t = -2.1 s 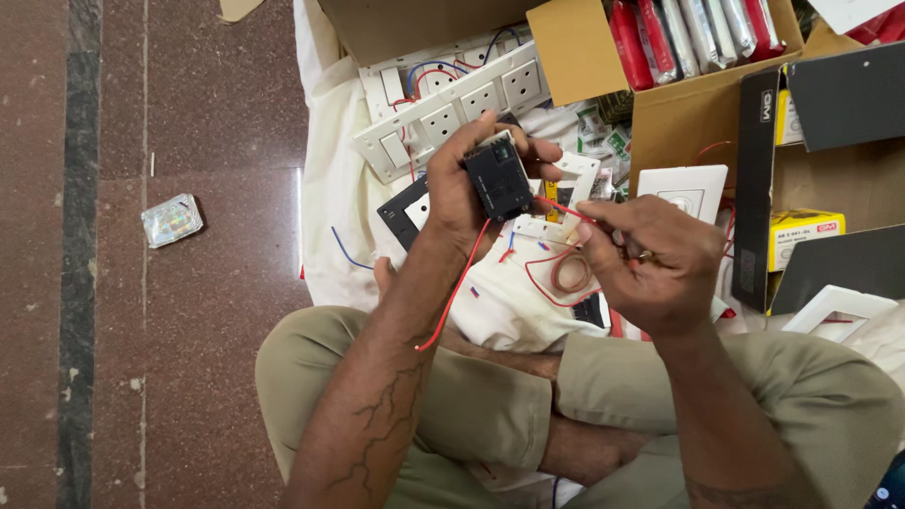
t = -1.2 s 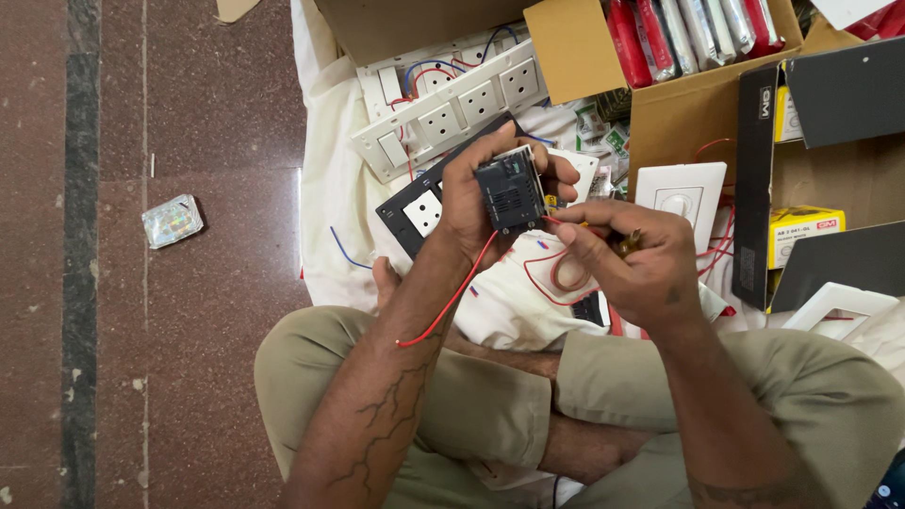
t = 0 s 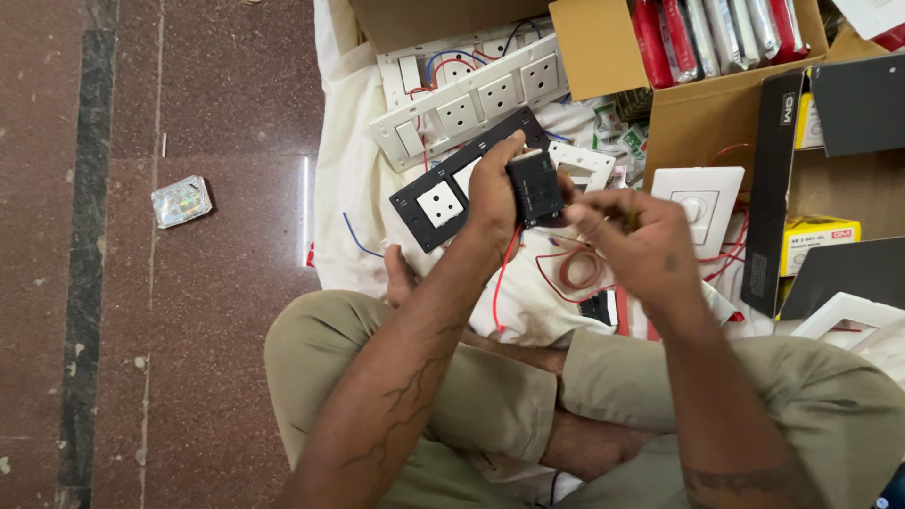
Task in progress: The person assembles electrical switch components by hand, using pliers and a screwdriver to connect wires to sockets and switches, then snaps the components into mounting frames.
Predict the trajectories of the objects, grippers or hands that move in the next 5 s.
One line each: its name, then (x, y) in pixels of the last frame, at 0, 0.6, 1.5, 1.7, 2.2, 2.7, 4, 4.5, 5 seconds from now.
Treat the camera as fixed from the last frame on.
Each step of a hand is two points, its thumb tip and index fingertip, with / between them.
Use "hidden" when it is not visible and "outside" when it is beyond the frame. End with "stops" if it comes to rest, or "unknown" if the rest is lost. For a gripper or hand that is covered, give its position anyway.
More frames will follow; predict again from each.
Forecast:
black and white switch module: (536, 187) (531, 185) (537, 187) (538, 190) (538, 199) (554, 210) (541, 202) (557, 202) (534, 187)
yellow screwdriver: (617, 218) (600, 243) (595, 242) (597, 237) (581, 239) (583, 251) (636, 246) (634, 234) (609, 241)
short red wire: (571, 216) (582, 209) (570, 227) (568, 227) (561, 232) (581, 240) (581, 230) (596, 230) (573, 214)
left hand: (516, 131)/(551, 162) (506, 126)/(532, 149) (521, 130)/(525, 170) (526, 134)/(521, 175) (532, 148)/(520, 189) (548, 159)/(540, 198) (532, 153)/(546, 178) (552, 154)/(574, 177) (518, 126)/(528, 163)
right hand: (583, 220)/(582, 215) (593, 252)/(614, 218) (577, 240)/(588, 231) (570, 246)/(589, 229) (570, 251)/(574, 269) (577, 258)/(579, 262) (593, 249)/(608, 232) (590, 226)/(586, 226) (589, 245)/(591, 235)

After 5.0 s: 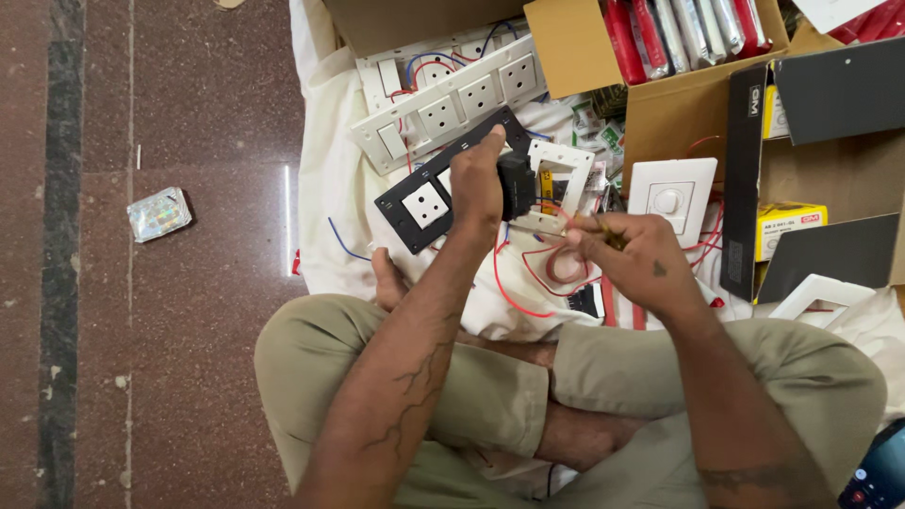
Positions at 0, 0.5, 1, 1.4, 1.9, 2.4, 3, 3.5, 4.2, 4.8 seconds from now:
black and white switch module: (516, 184) (462, 149) (458, 147) (452, 148) (441, 135) (450, 131) (468, 141) (491, 143) (494, 142) (482, 137)
yellow screwdriver: (591, 235) (637, 277) (562, 320) stops
red-handled pliers: (619, 294) (619, 294) (616, 256) (633, 256) (590, 257) (562, 240) (594, 225) (610, 226) (619, 224) (607, 227)
short red wire: (556, 209) (534, 175) (530, 166) (529, 159) (535, 131) (542, 127) (553, 129) (564, 139) (571, 147) (558, 148)
left hand: (499, 123)/(510, 160) (419, 109)/(445, 152) (413, 107)/(444, 144) (401, 111)/(434, 141) (397, 108)/(417, 121) (417, 106)/(423, 121) (437, 102)/(453, 129) (467, 98)/(480, 117) (472, 93)/(484, 125) (450, 92)/(470, 121)
right hand: (572, 239)/(574, 230) (620, 286)/(620, 287) (596, 283)/(637, 275) (619, 261)/(638, 273) (584, 286)/(565, 269) (559, 271)/(539, 250) (582, 240)/(565, 251) (596, 246)/(577, 260) (605, 248)/(589, 241) (592, 253)/(573, 257)

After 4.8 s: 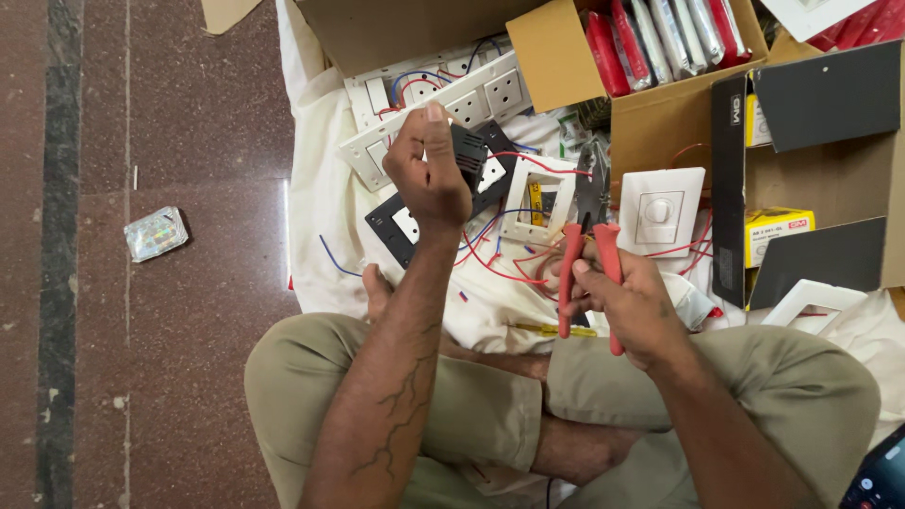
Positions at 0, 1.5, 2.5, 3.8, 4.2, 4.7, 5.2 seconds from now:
black and white switch module: (465, 153) (447, 148) (490, 141) (600, 176) (622, 220) (593, 233) (713, 243)
red-handled pliers: (591, 238) (588, 238) (599, 281) (588, 283) stops
short red wire: (540, 161) (525, 153) (547, 166) (703, 127) (578, 121) (546, 135) (641, 148)
left hand: (431, 111)/(453, 137) (406, 111)/(437, 135) (492, 114)/(495, 117) (594, 204)/(552, 186) (602, 218)/(592, 156) (543, 133)/(571, 154) (403, 105)/(436, 135)
right hand: (579, 262)/(561, 266) (566, 253)/(563, 281) (602, 270)/(629, 251) (557, 250)/(649, 169) (580, 243)/(661, 187) (559, 273)/(613, 188) (714, 290)/(707, 202)

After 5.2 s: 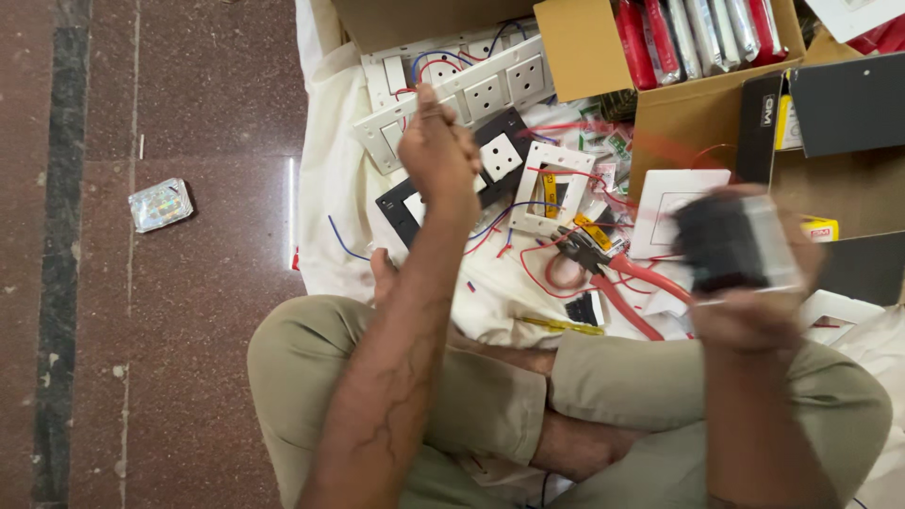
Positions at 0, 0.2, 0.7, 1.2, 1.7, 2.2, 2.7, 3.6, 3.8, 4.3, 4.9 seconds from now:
black and white switch module: (733, 245) (819, 216) (798, 210) (789, 206) (751, 211) (639, 221) (601, 237) (628, 226) (625, 214) (575, 225) (594, 210)
white mounting frame: (552, 191) (552, 191) (567, 191) (531, 112) (529, 158) (482, 168) (478, 169) (498, 162) (514, 167) (564, 169) (570, 171)
short red wire: (665, 144) (763, 122) (705, 112) (691, 106) (667, 119) (563, 136) (545, 166) (571, 164) (581, 159) hidden hidden
left hand: (423, 90)/(454, 123) (505, 136)/(505, 139) (532, 198)/(515, 183) (508, 125)/(492, 120) (468, 152)/(469, 149) (470, 155)/(480, 152) (480, 154)/(473, 142) (517, 168)/(506, 145) (518, 173)/(511, 153) (553, 189)/(553, 168) (559, 192)/(562, 172)
right hand: (731, 292)/(728, 203) (839, 255)/(813, 175) (836, 244)/(783, 168) (830, 231)/(777, 156) (814, 234)/(725, 171) (624, 257)/(669, 181) (583, 272)/(624, 191) (619, 261)/(649, 177) (603, 238)/(645, 169) (551, 254)/(602, 186) (547, 245)/(635, 180)

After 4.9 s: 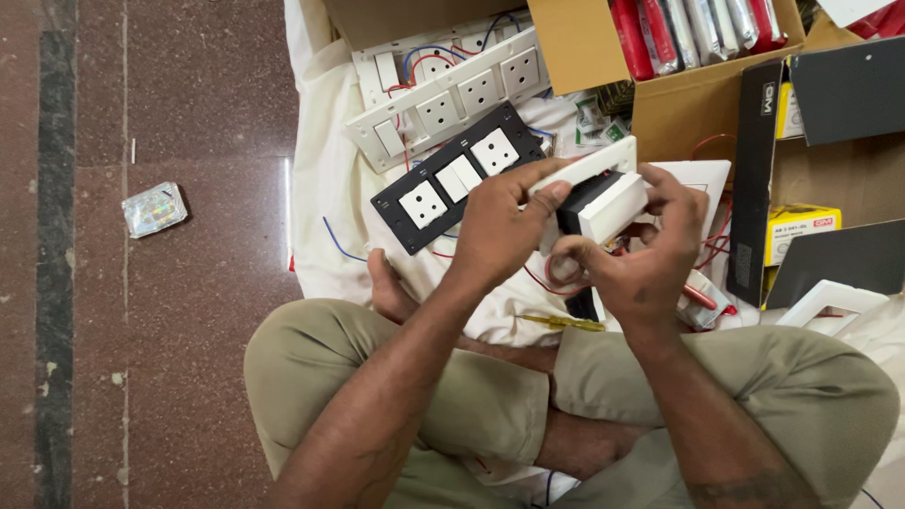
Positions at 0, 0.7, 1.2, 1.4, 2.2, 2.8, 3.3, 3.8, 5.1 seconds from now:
black and white switch module: (601, 206) (560, 184) (576, 200) (580, 201) (585, 207) (581, 209) (594, 226) (603, 222) (576, 224)
white mounting frame: (584, 177) (552, 183) (567, 189) (572, 192) (576, 198) (567, 175) (573, 181) (562, 197) (572, 220)
short red wire: hidden (542, 141) (561, 141) (561, 141) (564, 150) (558, 148) (562, 148) (566, 147) (576, 147)
left hand: (564, 188)/(566, 167) (504, 161)/(519, 160) (528, 170)/(539, 171) (536, 169)/(546, 169) (547, 177)/(552, 164) (540, 172)/(536, 169) (561, 192)/(556, 175) (547, 180)/(541, 170) (550, 184)/(546, 179)
right hand: (552, 243)/(643, 174) (691, 178)/(689, 166) (555, 245)/(624, 174) (553, 247)/(623, 179) (562, 240)/(624, 184) (583, 240)/(627, 166) (614, 227)/(627, 194) (591, 250)/(619, 186) (578, 256)/(580, 208)

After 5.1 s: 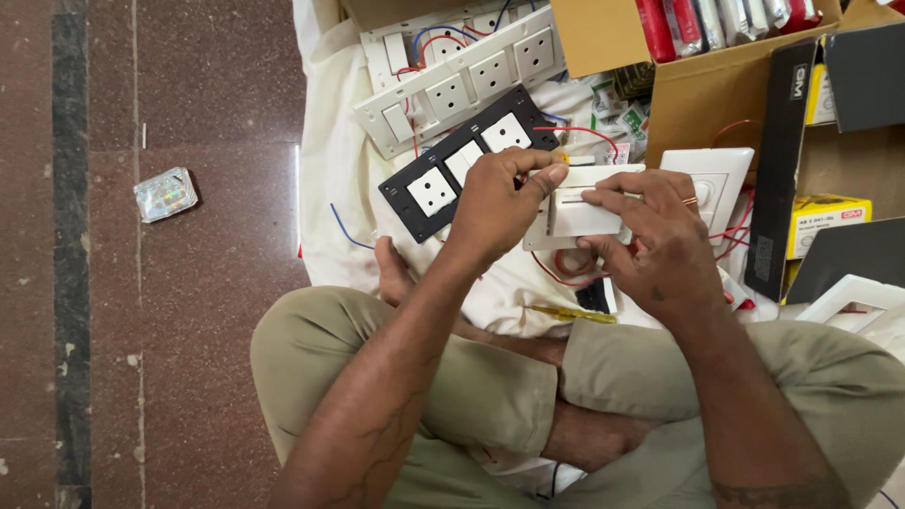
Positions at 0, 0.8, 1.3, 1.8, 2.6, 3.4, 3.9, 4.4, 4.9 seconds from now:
black and white switch module: (587, 211) (605, 194) (601, 192) (596, 194) (599, 189) (593, 191) (591, 193) (600, 189) (589, 207)
white mounting frame: (583, 206) (603, 190) (601, 187) (597, 188) (601, 186) (593, 188) (593, 190) (602, 185) (592, 203)
left hand: (560, 170)/(556, 165) (583, 180)/(572, 153) (583, 197)/(560, 156) (582, 198)/(560, 155) (584, 210)/(555, 143) (580, 210)/(547, 142) (579, 210)/(548, 146) (576, 210)/(546, 150) (570, 179)/(555, 166)
right hand: (588, 243)/(591, 194) (633, 188)/(643, 162) (620, 193)/(643, 166) (617, 194)/(636, 176) (632, 188)/(645, 164) (602, 205)/(632, 180) (601, 207)/(633, 182) (606, 205)/(638, 179) (629, 191)/(631, 182)

